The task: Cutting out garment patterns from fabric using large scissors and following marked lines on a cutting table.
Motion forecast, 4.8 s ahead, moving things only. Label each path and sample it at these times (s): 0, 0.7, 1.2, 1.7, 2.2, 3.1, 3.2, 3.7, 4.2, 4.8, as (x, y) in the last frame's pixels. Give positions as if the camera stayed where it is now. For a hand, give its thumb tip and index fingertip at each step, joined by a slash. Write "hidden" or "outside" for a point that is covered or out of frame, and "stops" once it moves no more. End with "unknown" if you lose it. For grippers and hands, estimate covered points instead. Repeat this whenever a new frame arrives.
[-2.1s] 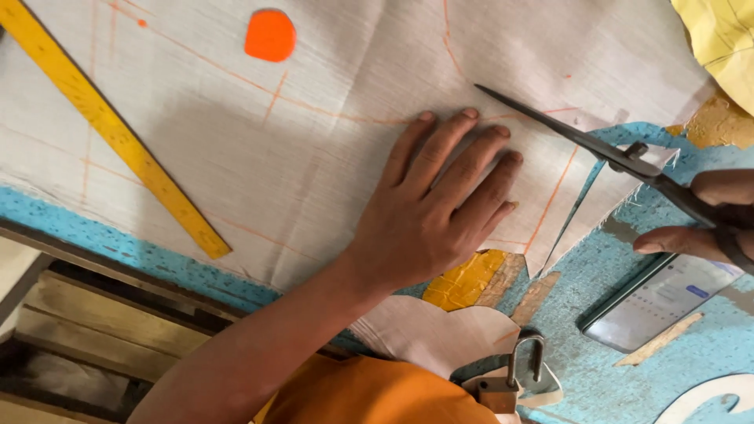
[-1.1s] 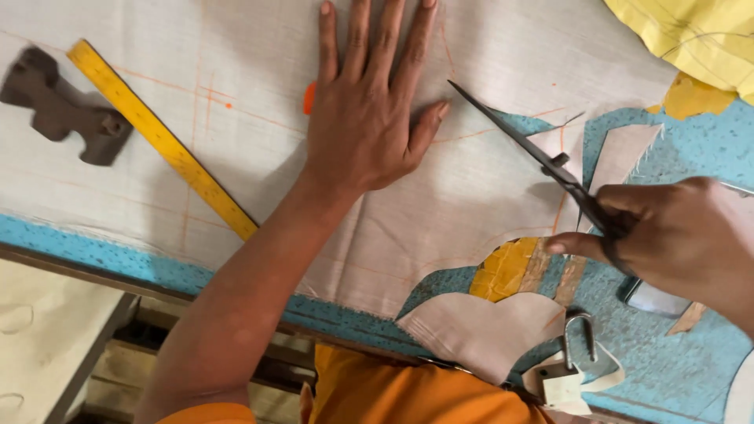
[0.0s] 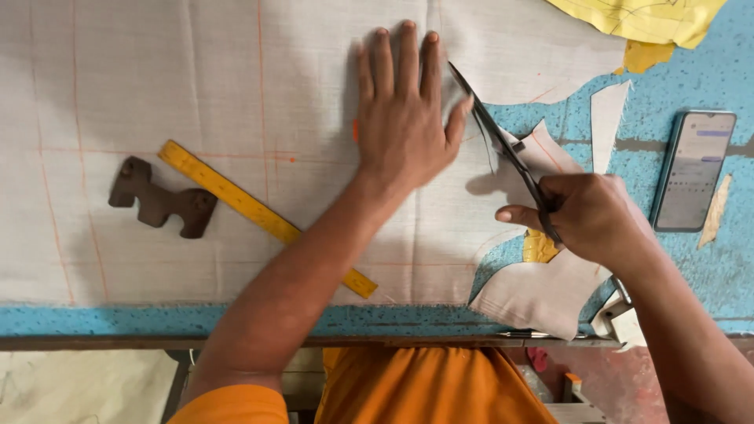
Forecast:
large black tailor's scissors: (514, 157) (475, 142) (453, 131) (441, 118) (439, 117) (377, 90) (369, 80) (333, 65) (337, 65) (355, 54)
left hand: (472, 96)/(432, 35) (429, 59)/outside (428, 60)/outside (426, 60)/outside (429, 60)/outside outside outside outside outside outside
right hand: (502, 217)/(569, 222) (448, 195)/(502, 220) (424, 176)/(466, 214) (412, 157)/(450, 201) (405, 151)/(444, 194) (331, 109)/(347, 158) (323, 99)/(335, 157) (289, 68)/(287, 134) (295, 72)/(296, 135) (315, 52)/(312, 121)

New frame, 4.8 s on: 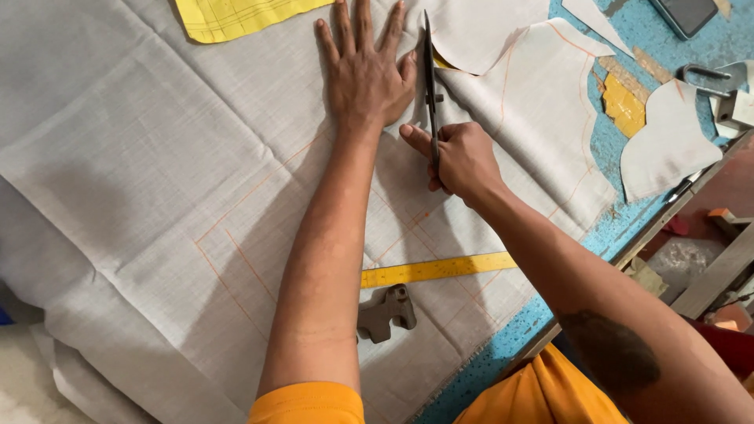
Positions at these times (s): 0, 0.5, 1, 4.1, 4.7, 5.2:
large black tailor's scissors: (431, 102) (433, 98) (491, 63) hidden (409, 11) (401, 20)
left hand: (414, 51)/outside (411, 54)/outside (411, 53)/outside (465, 87)/(413, 53) (462, 82)/(409, 51) (348, 142)/(272, 154)
right hand: (400, 127)/(437, 167) (403, 123)/(443, 154) (503, 102)/(537, 115) unknown

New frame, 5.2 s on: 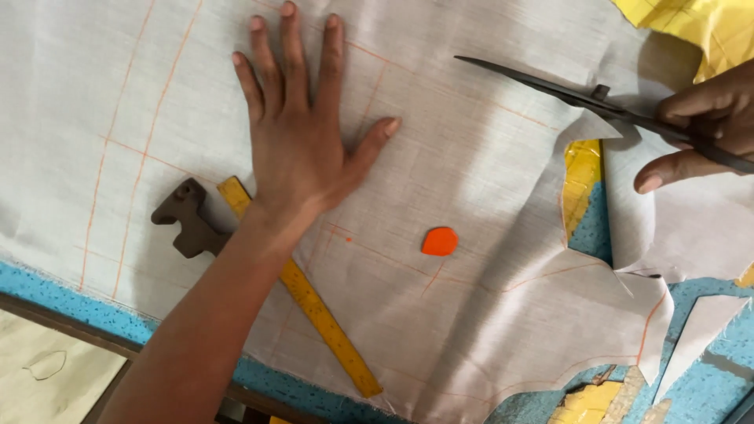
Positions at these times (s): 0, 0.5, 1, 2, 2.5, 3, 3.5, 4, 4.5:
large black tailor's scissors: (601, 108) (572, 93) (530, 82) (466, 58) (436, 41) (411, 32) (375, 17) (342, 0) outside
left hand: (398, 116)/(329, 19) (403, 118)/(333, 21) (404, 121)/(332, 22) (411, 119)/(305, 24) stops
right hand: (637, 186)/(700, 153) (609, 170)/(669, 146) (563, 158)/(626, 136) (492, 135)/(563, 111) (464, 117)/(537, 97) (443, 109)/(505, 83) (409, 91)/(464, 71) (375, 73)/(429, 52) (350, 61)/(407, 35)

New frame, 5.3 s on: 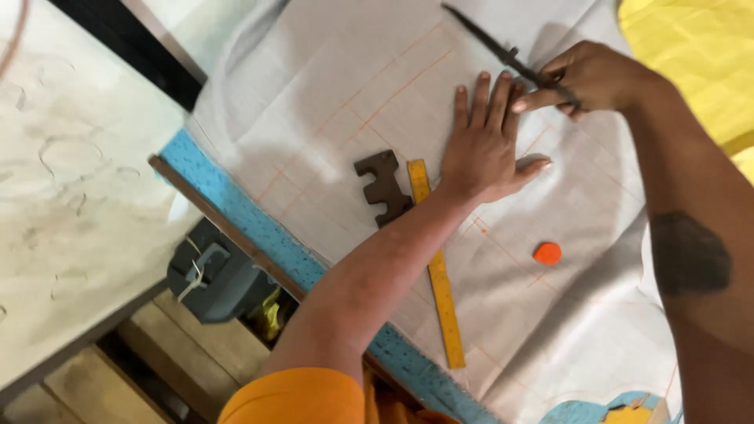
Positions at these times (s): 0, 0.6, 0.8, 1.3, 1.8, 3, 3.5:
large black tailor's scissors: (510, 60) (463, 275) (276, 333) (206, 265) (220, 224) (247, 170) (270, 142)
white fabric with orange markings: (426, 147) (426, 147) (426, 147) (340, 198) (335, 195) (338, 183) (348, 176)
left hand: (551, 160)/(518, 87) (304, 193)/(315, 180) (224, 180)/(226, 167) (222, 166)/(215, 156) (219, 148)/(213, 158) (213, 145)/(213, 147) (219, 144)/(217, 147)
right hand: (522, 113)/(555, 112) (331, 389)/(342, 381) (246, 413)/(274, 413) (145, 305)/(163, 335) (149, 239)/(167, 273) (190, 175)/(186, 210) (221, 149)/(214, 185)

